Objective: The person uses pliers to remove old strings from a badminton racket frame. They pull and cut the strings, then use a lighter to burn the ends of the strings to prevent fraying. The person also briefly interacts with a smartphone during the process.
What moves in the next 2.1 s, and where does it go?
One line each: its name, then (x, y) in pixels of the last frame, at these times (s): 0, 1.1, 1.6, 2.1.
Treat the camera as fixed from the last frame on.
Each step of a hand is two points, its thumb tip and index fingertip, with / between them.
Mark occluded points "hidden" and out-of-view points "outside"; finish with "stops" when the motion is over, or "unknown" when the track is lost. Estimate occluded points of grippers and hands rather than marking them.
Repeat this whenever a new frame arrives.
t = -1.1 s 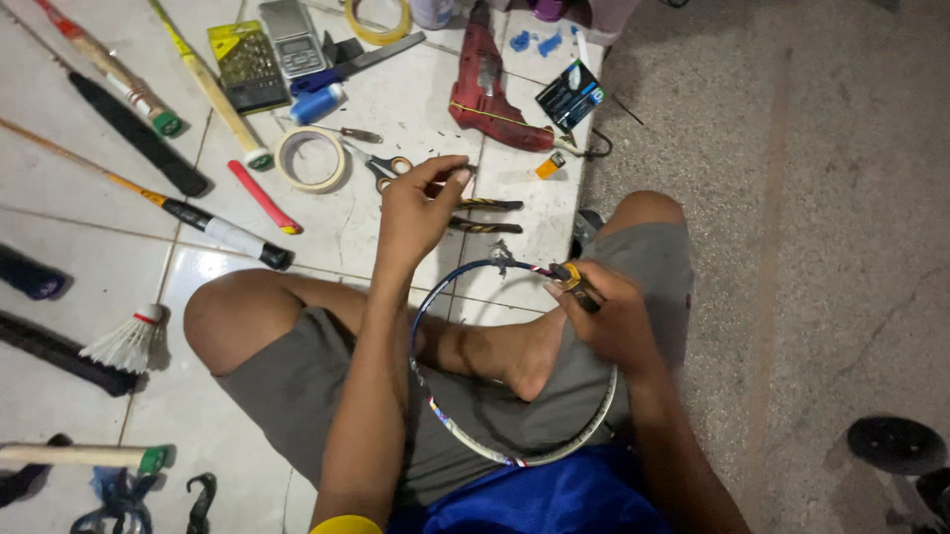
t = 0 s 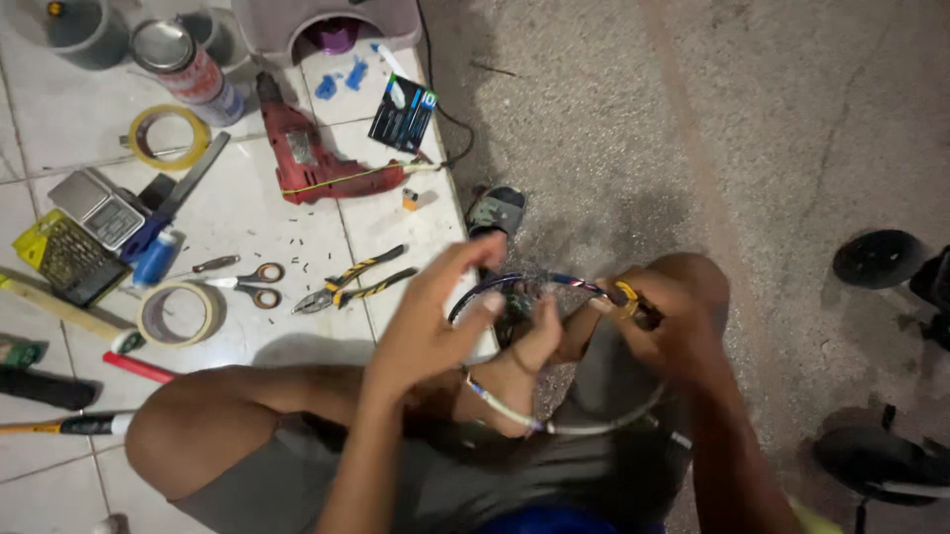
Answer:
blue and white badminton racket frame: (555, 353) (490, 160) (515, 187) (509, 186)
yellow and black hand tool: (631, 301) (551, 130) (587, 150) (599, 138)
left hand: (498, 306)/(503, 239) (463, 132)/(454, 131) (383, 156)/(388, 177) (464, 315)/(458, 357)
right hand: (591, 299)/(597, 296) (515, 153)/(519, 135) (547, 164)/(554, 146) (559, 152)/(570, 140)

